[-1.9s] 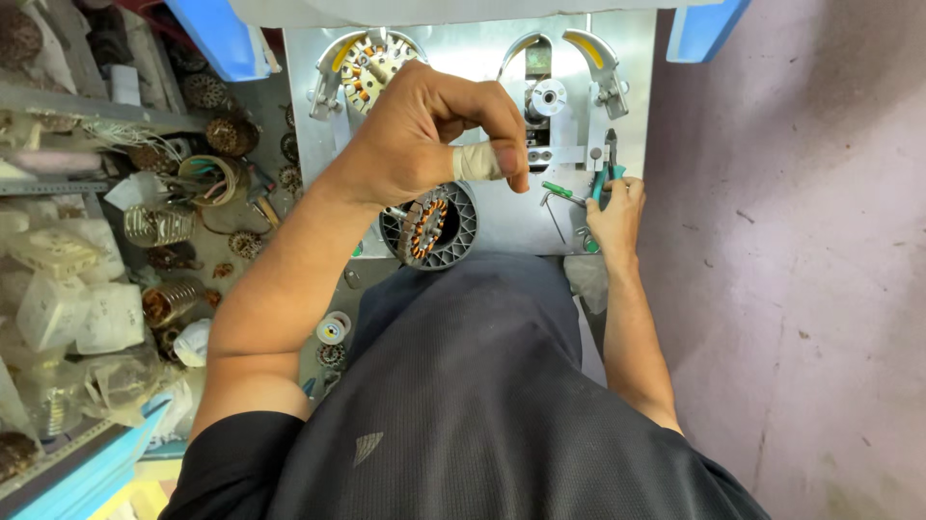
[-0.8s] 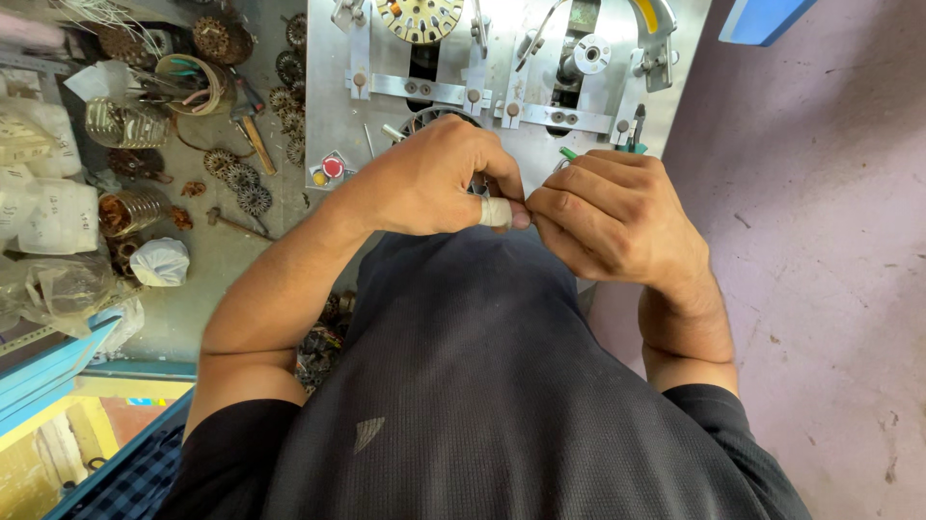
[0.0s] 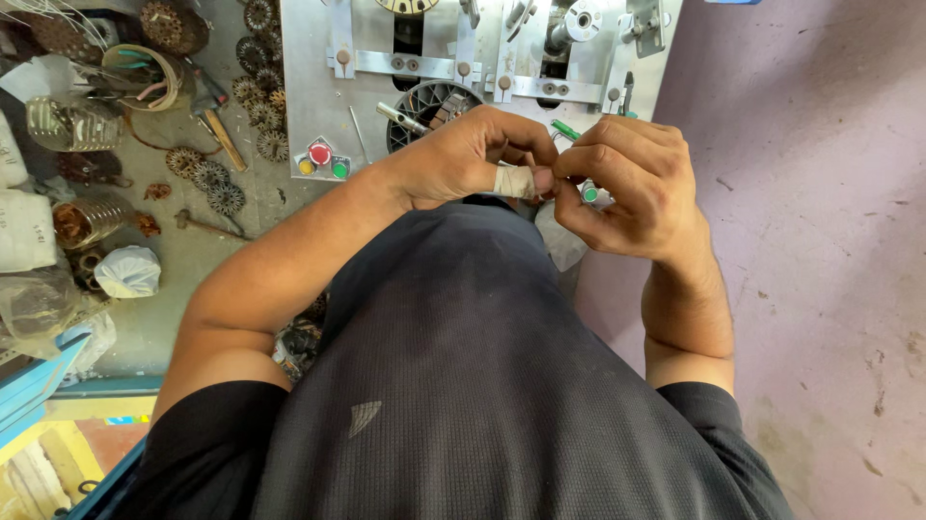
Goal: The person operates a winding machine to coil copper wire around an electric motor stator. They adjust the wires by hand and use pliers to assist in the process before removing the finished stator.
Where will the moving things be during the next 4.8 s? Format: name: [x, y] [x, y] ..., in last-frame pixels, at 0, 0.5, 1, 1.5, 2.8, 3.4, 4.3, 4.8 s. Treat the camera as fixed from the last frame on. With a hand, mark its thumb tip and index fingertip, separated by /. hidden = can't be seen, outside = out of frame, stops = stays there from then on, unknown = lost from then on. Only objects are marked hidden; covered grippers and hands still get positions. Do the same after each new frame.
thin copper wire piece: [556, 178] [565, 181] [564, 186] [545, 99] hidden [530, 175] [553, 183] [553, 177]
left hand: [549, 189]/[558, 185] [552, 183]/[571, 186] [554, 185]/[558, 179] [528, 100]/[533, 94] [534, 173]/[533, 163] [528, 185]/[523, 171] [526, 173]/[551, 171] [519, 166]/[544, 164]
right hand: [562, 171]/[568, 173] [571, 176]/[576, 172] [583, 168]/[585, 174] [540, 133]/[559, 102] [555, 151]/[563, 150] [547, 182]/[543, 176] [550, 187]/[553, 177] [549, 179]/[551, 180]

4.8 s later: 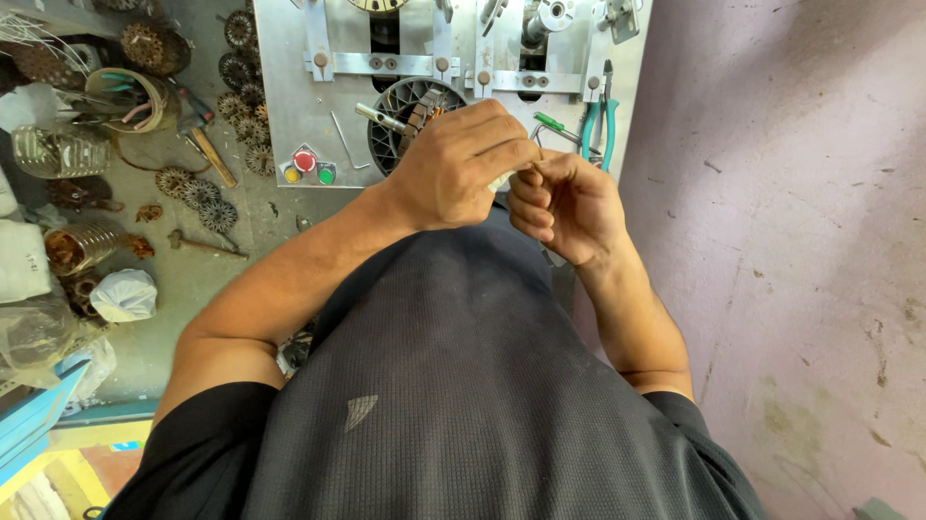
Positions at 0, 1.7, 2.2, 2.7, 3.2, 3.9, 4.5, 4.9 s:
copper-wound stator with shaft: [422, 118] [422, 118] [422, 152] [429, 146] [438, 137] [438, 196] [458, 145] [455, 152]
left hand: [499, 157]/[524, 152] [392, 11]/outside [398, 155]/[408, 121] [409, 147]/[408, 136] [408, 158]/[414, 145] [402, 186]/[413, 176] [410, 170]/[423, 153] [392, 31]/outside
right hand: [530, 168]/[532, 168] outside unknown

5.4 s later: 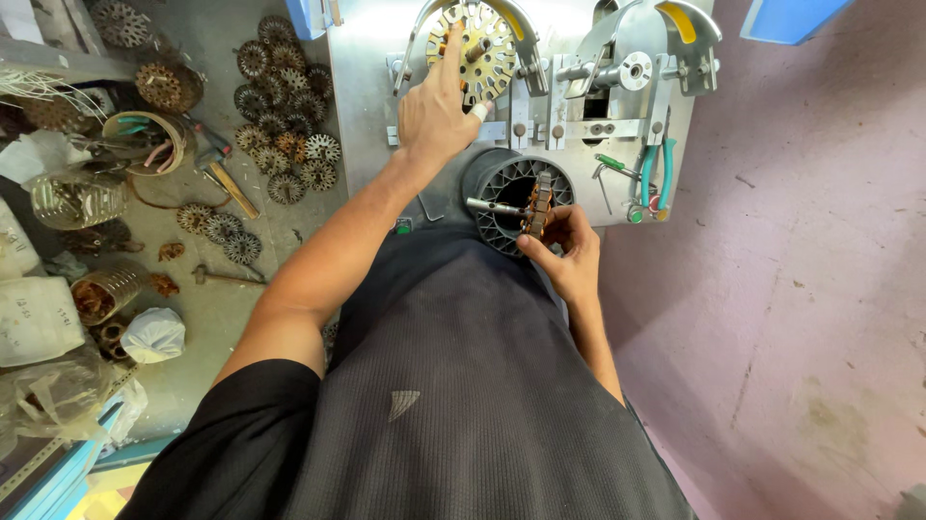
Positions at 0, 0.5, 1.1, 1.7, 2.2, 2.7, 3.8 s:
copper-wound stator with shaft: [538, 207] [539, 209] [578, 298] [568, 309] [539, 250] hidden hidden
left hand: [486, 102]/[448, 24] [516, 190]/[511, 169] [561, 286]/[529, 271] [554, 323]/[546, 312] [556, 235]/[546, 232] [538, 234]/[531, 231] [563, 270]/[566, 149]
right hand: [522, 238]/[543, 223] [523, 237]/[550, 229] [570, 336]/[587, 310] [546, 314]/[565, 305] [533, 246]/[536, 245] unknown

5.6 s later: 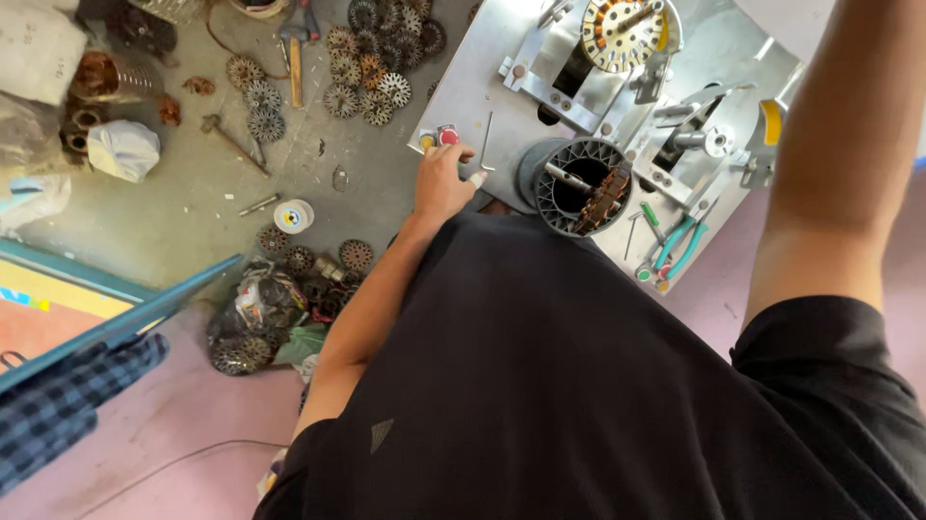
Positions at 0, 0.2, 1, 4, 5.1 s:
orange plastic lid: hidden [768, 91] [606, 219] stops
bunch of small white paper pieces: hidden hidden hidden [568, 333] [623, 207]
left hand: [485, 172]/[473, 152] [491, 172]/[490, 151] [472, 193]/[483, 177] [463, 176]/[452, 145] [601, 243]/[629, 192]

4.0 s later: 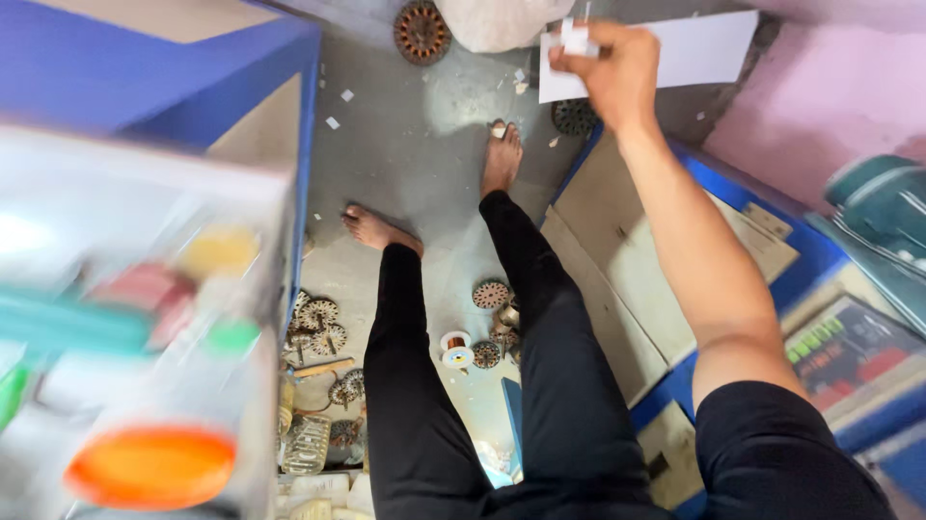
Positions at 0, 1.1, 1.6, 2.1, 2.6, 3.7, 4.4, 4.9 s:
bunch of small white paper pieces: [574, 39] outside outside stops
left hand: [280, 459]/[251, 461] [191, 473]/outside [334, 446]/[282, 445] [256, 509]/[234, 517] outside outside outside outside
right hand: [555, 56]/[561, 31] [109, 501]/[78, 487] [94, 484]/[53, 497] outside outside outside outside outside

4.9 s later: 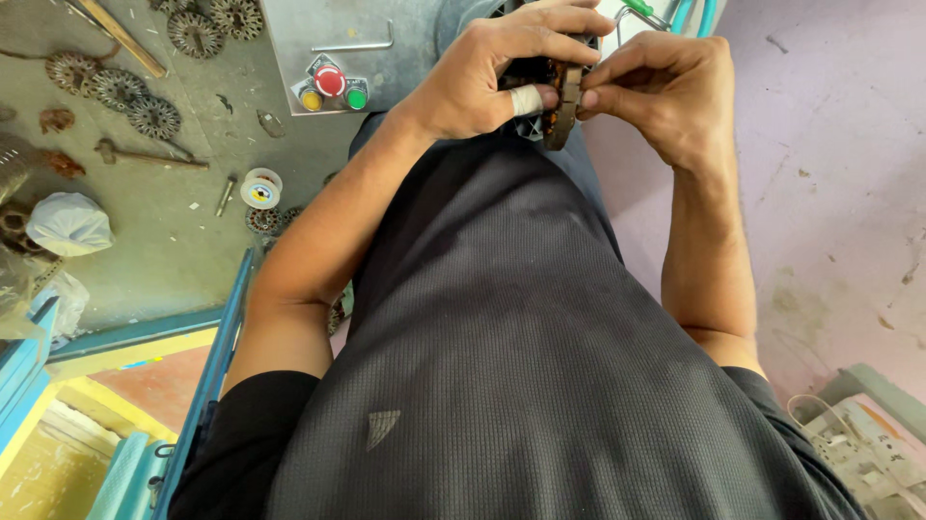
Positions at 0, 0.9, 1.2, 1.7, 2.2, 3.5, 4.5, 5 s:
copper-wound stator with shaft: [566, 104] [562, 91] [552, 96] [561, 83] [569, 56] [549, 99] stops
small white insulation paper piece: hidden hidden hidden hidden [580, 138] [564, 104] [562, 96] [557, 99]
left hand: [555, 103]/[591, 59] [564, 157]/[604, 8] [545, 147]/[604, 36] [551, 130]/[568, 33] [569, 142]/[584, 121] [520, 101]/[569, 62] [532, 99]/[577, 58] [533, 99]/[578, 56]
right hand: [579, 90]/[591, 77] [588, 49]/[602, 28] [579, 33]/[585, 22] [595, 29]/[603, 27] [592, 135]/[598, 142] [563, 107]/[579, 107] [572, 94]/[576, 84] [559, 91]/[578, 73]

